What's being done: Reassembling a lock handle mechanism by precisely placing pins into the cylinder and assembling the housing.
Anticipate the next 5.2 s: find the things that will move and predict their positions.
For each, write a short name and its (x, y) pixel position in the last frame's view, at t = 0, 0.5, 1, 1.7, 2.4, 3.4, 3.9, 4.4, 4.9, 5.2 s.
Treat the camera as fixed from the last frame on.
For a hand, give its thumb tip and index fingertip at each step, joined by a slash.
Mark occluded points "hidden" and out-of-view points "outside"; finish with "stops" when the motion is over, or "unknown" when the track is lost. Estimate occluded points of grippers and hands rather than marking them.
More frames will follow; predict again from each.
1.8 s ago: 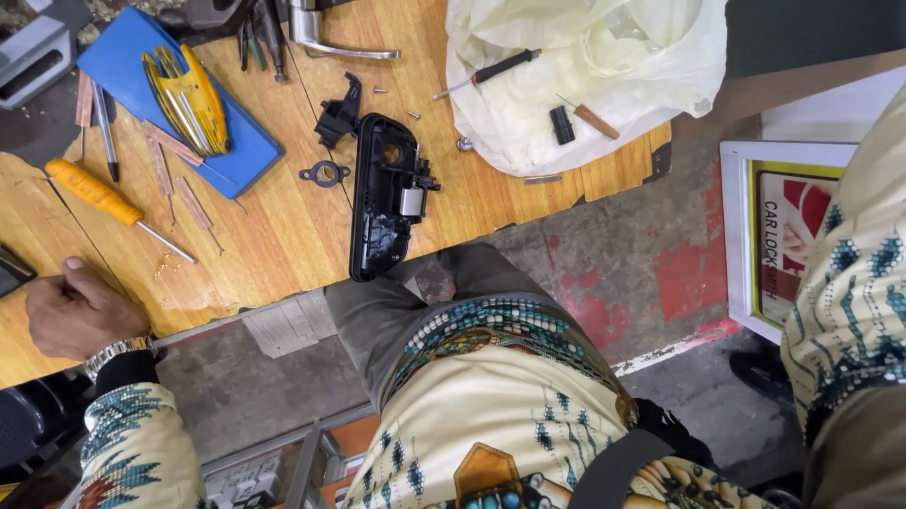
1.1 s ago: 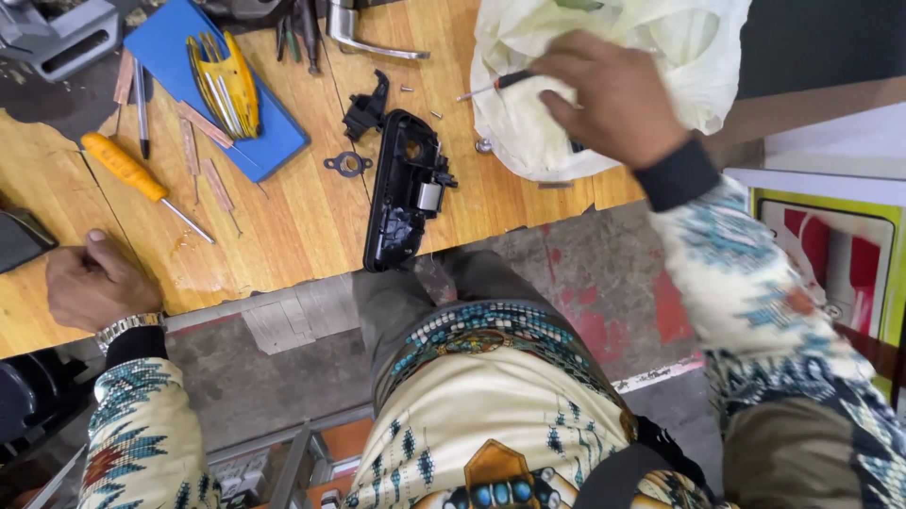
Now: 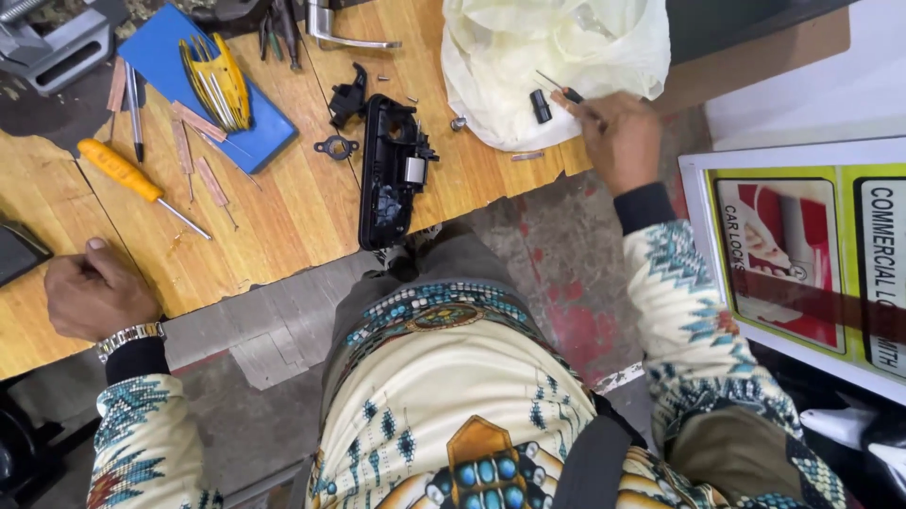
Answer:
thin flat metal strip: (528, 156) (522, 162) (499, 164) (486, 199) (474, 189) (475, 163) (473, 157) (462, 168) (475, 176) (478, 160)
left hand: (88, 238)/(98, 274) (89, 234)/(100, 271) (67, 255)/(96, 284) (346, 369)/(354, 380) (343, 335)/(342, 346) (462, 126)/(466, 133) (479, 165)/(483, 153) (403, 128)/(417, 123) outside outside/(42, 156)
right hand: (583, 115)/(577, 96) (533, 165)/(535, 167) (502, 172)/(496, 177) (495, 181)/(496, 181) (476, 209)/(480, 197) (489, 176)/(484, 184) (488, 177)/(479, 187) (485, 188)/(477, 198) (483, 201)/(482, 206) (478, 192)/(477, 190)

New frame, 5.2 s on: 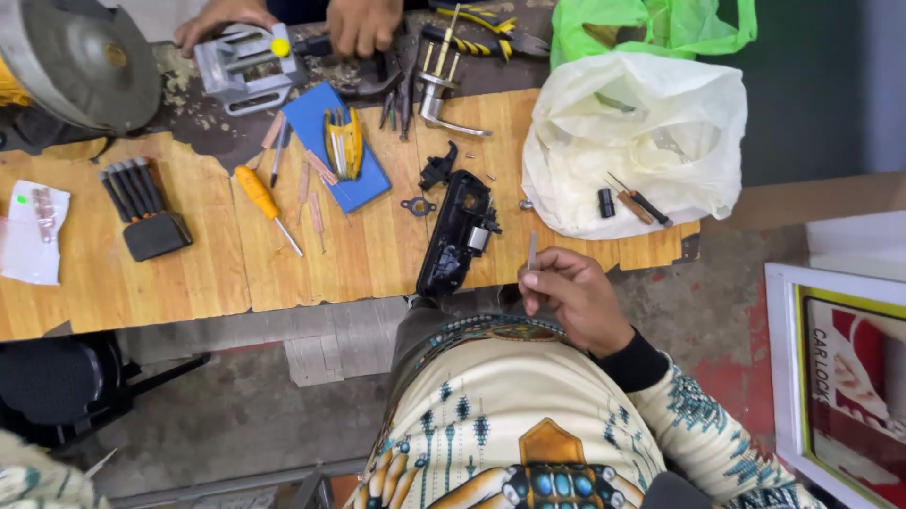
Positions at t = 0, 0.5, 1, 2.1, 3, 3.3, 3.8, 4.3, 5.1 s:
thin flat metal strip: (532, 252) (511, 260) hidden (486, 279) (498, 287) (507, 279) (495, 268) (531, 253) (535, 252)
left hand: (192, 173)/(222, 198) (388, 225)/(398, 213) (510, 276)/(496, 285) (492, 280)/(492, 263) (493, 276)/(493, 262) (497, 272)/(503, 257) (460, 244)/(470, 234) (350, 252)/(362, 271) (370, 267)/(372, 269)
right hand: (525, 280)/(525, 278) (506, 276)/(507, 285) (492, 293)/(497, 301) (496, 296)/(498, 295) (498, 295)/(495, 286) (505, 287)/(506, 278) (503, 286)/(499, 289) (531, 266)/(528, 261) (535, 255)/(530, 257)

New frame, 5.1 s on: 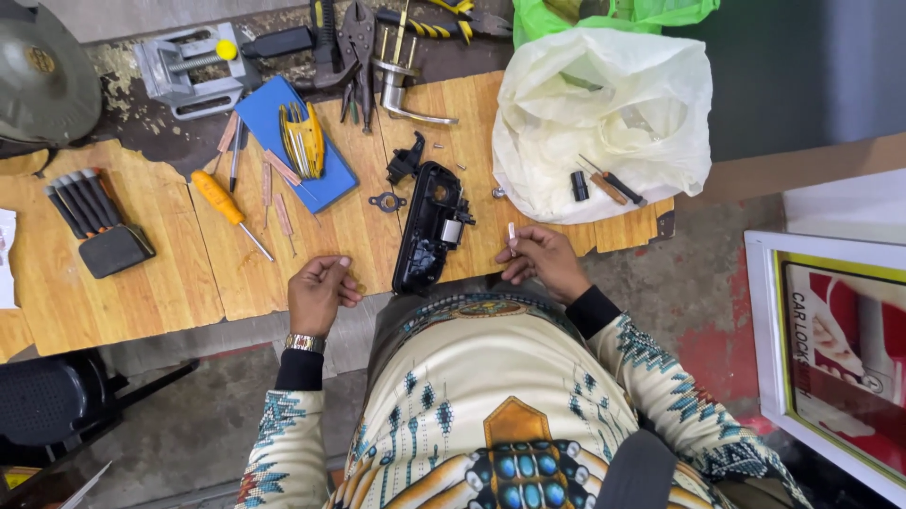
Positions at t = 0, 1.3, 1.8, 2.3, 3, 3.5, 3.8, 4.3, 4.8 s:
thin flat metal strip: (512, 235) (512, 252) (513, 253) (493, 237) (495, 233) (498, 238) stops
left hand: (344, 260)/(347, 262) (358, 270)/(359, 273) (359, 269)/(360, 274) (356, 253)/(359, 273) (360, 252)/(360, 270) (301, 198)/(297, 182) (260, 117)/(255, 107) outside (443, 20)/(439, 6)
right hand: (513, 238)/(508, 240) (512, 261)/(502, 239) (506, 235)/(503, 240) (497, 249)/(493, 242) (500, 247)/(500, 248) (502, 247)/(498, 247) stops

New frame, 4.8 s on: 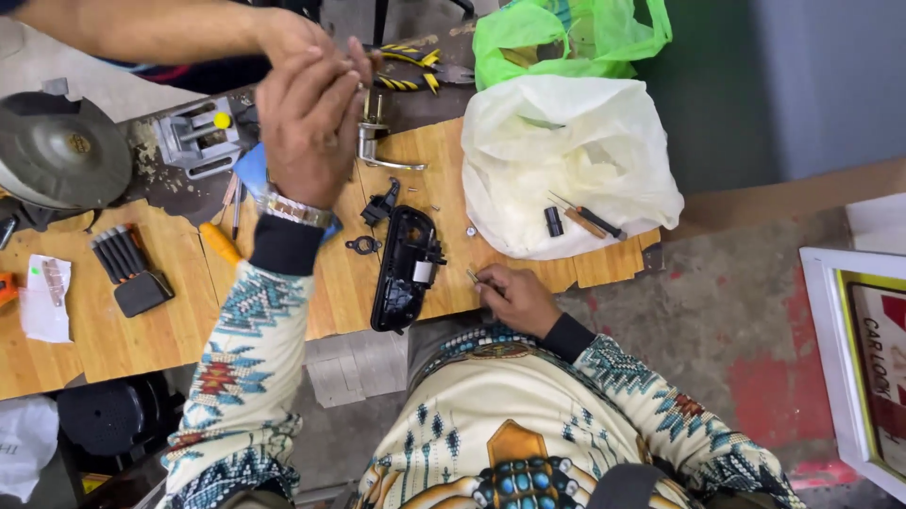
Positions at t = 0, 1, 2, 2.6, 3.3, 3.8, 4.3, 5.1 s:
thin flat metal strip: (474, 277) (490, 295) (481, 302) (495, 295) (495, 295) (495, 303) (487, 303) (506, 276)
left hand: (369, 89)/(360, 79) (487, 296)/(486, 280) (485, 307)/(482, 296) (476, 296)/(477, 280) (466, 289)/(476, 282) (468, 298)/(474, 293) (466, 301)/(468, 288) (477, 297)/(486, 289)
right hand: (479, 287)/(480, 287) (493, 301)/(494, 289) (482, 320)/(484, 302) (493, 293)/(494, 291) (494, 295)/(494, 294) (491, 302)/(494, 299) (484, 304)/(487, 301) (514, 285)/(516, 281)

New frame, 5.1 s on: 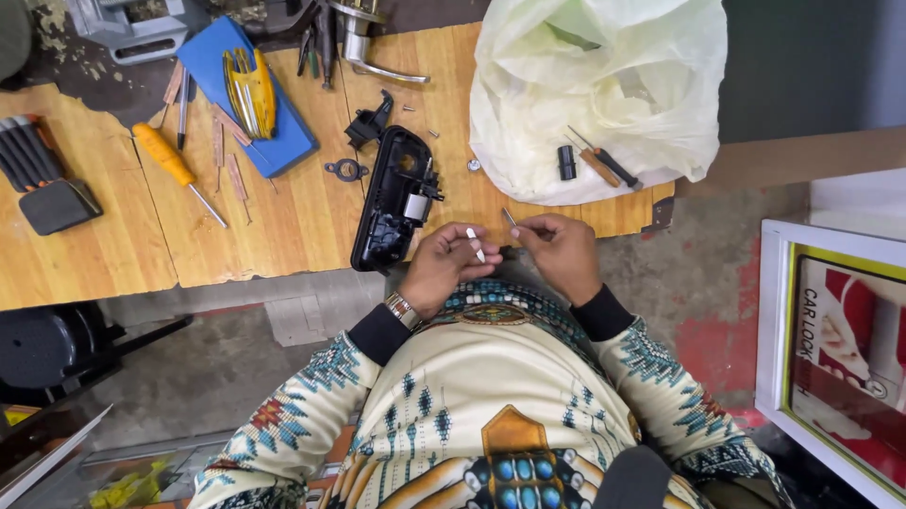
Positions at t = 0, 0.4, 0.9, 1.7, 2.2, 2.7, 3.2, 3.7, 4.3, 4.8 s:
thin flat metal strip: (476, 245) (476, 235) (477, 230) (483, 225) (492, 216) stops
left hand: (476, 240)/(486, 232) (479, 245)/(482, 224) (484, 248)/(484, 229) (484, 235)/(490, 235) (454, 289)/(450, 299) (390, 318)/(384, 319) (386, 325)/(380, 326) (383, 352)/(385, 345) (442, 205)/(454, 175) (531, 218)/(539, 210)
right hand: (517, 230)/(520, 226) (534, 223)/(535, 218) (538, 218)/(539, 215) (490, 248)/(485, 251) (506, 251)/(513, 272) (481, 290)/(494, 294) (488, 281)/(502, 291) (504, 289)/(505, 290) (540, 287)/(539, 278) (576, 284)/(573, 278)

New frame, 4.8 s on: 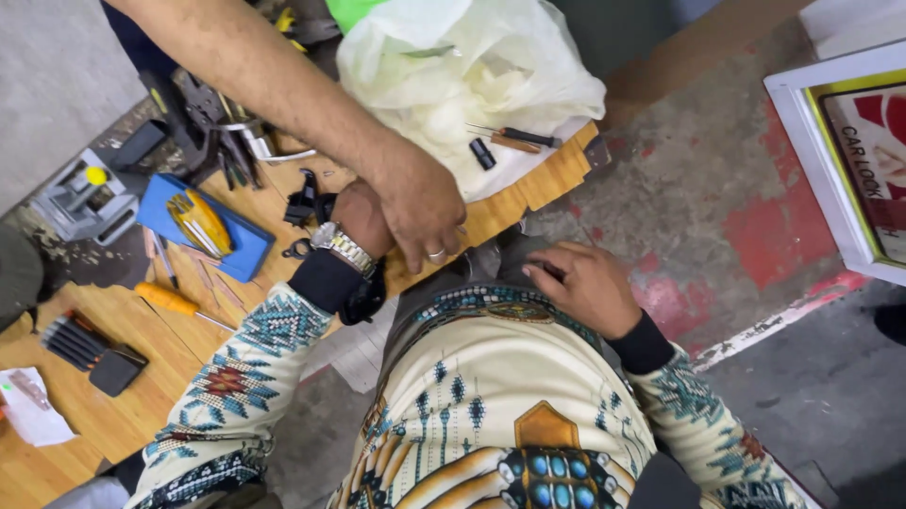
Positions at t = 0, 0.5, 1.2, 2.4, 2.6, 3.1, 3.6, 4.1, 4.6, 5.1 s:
black-handled pick tool: (522, 136) (522, 136) (522, 136) (522, 136) (502, 135) (523, 119) (462, 195) (478, 193) (530, 138) hidden
small silver lock cylinder: hidden hidden (443, 210) (428, 207) (408, 201) (386, 192) (396, 186) (418, 178) (364, 169) (390, 170)
left hand: (464, 220)/(471, 208) (417, 168)/(398, 160) (445, 214)/(445, 204) (418, 215)/(434, 202) (399, 208)/(415, 196) (373, 203)/(387, 187) (382, 199)/(397, 182) (405, 191)/(416, 171) (355, 185)/(362, 162) (376, 185)/(387, 162)
right hand: (530, 260)/(529, 254) (565, 223)/(561, 215) (455, 217)/(443, 193) (433, 215)/(419, 194) (478, 179)/(466, 157) (513, 137)/(506, 117) (422, 216)/(404, 201) (437, 208)/(422, 194) (500, 145)/(495, 132) (502, 142)/(499, 126)

